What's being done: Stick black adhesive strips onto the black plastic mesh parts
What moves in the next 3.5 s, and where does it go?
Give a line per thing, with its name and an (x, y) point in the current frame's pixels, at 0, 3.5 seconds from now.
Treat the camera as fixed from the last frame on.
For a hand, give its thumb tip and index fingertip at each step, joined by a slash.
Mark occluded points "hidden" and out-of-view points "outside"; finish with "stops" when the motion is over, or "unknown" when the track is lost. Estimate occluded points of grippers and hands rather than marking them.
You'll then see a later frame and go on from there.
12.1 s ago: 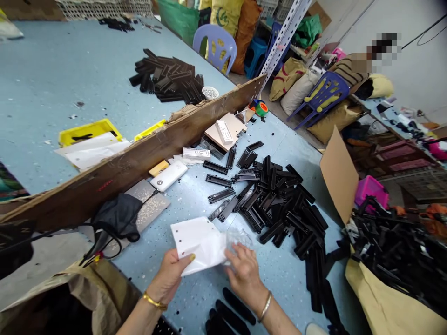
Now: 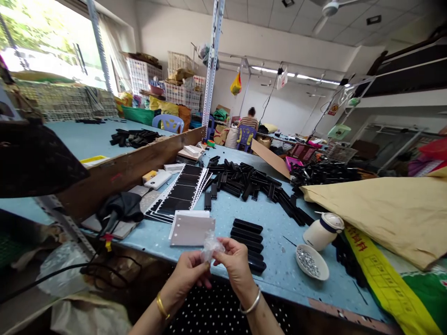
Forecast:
white perforated backing sheets: (192, 229) (197, 247)
left hand: (211, 257)/(209, 268) (189, 266)/(196, 263)
right hand: (213, 249)/(216, 241) (221, 290)/(217, 266)

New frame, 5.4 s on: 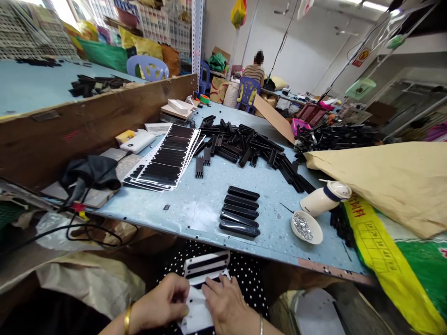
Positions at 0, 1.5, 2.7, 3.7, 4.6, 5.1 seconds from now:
white perforated backing sheets: (204, 288) hidden (188, 268) (188, 268) hidden hidden
sheet of black adhesive strips: (168, 156) (168, 156) (170, 195) (174, 186) (167, 179) (167, 179)
black adhesive strip: hidden hidden (163, 238) (166, 220) (231, 211) (258, 191)
left hand: (187, 310)/(186, 300) (207, 205)/(210, 196) (143, 235)/(151, 240) (160, 220)/(163, 226) (225, 204)/(219, 214) (226, 192)/(226, 191)
right hand: (205, 305)/(202, 284) (252, 209)/(251, 207) (180, 243)/(172, 242) (164, 216)/(160, 229) unknown

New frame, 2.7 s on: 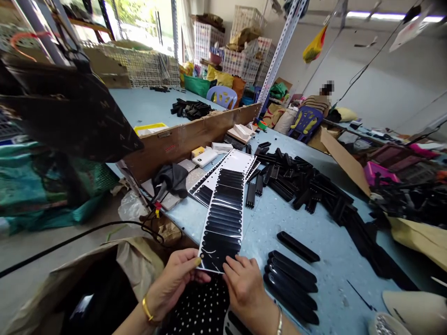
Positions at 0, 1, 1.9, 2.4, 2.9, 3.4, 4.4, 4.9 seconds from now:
sheet of black adhesive strips: (225, 214) (228, 205) (224, 195) stops
black adhesive strip: (218, 264) (224, 245) (298, 271) (326, 251) (318, 241) (292, 239) stops
black plastic mesh part: (298, 248) (298, 248) (298, 248) (298, 248) (294, 238) (287, 244) stops
left hand: (207, 256)/(209, 262) (221, 245)/(220, 250) (293, 260)/(281, 267) (288, 238)/(284, 234) (283, 229)/(282, 221) (277, 233)/(279, 232) (280, 230)/(281, 232) (281, 230)/(280, 235)
right hand: (229, 275)/(222, 270) (223, 240)/(217, 252) unknown

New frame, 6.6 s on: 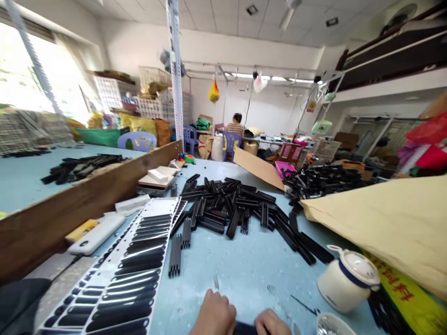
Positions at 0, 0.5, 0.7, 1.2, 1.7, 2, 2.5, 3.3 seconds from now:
left hand: (235, 317)/(233, 322) (235, 332)/(237, 324) unknown

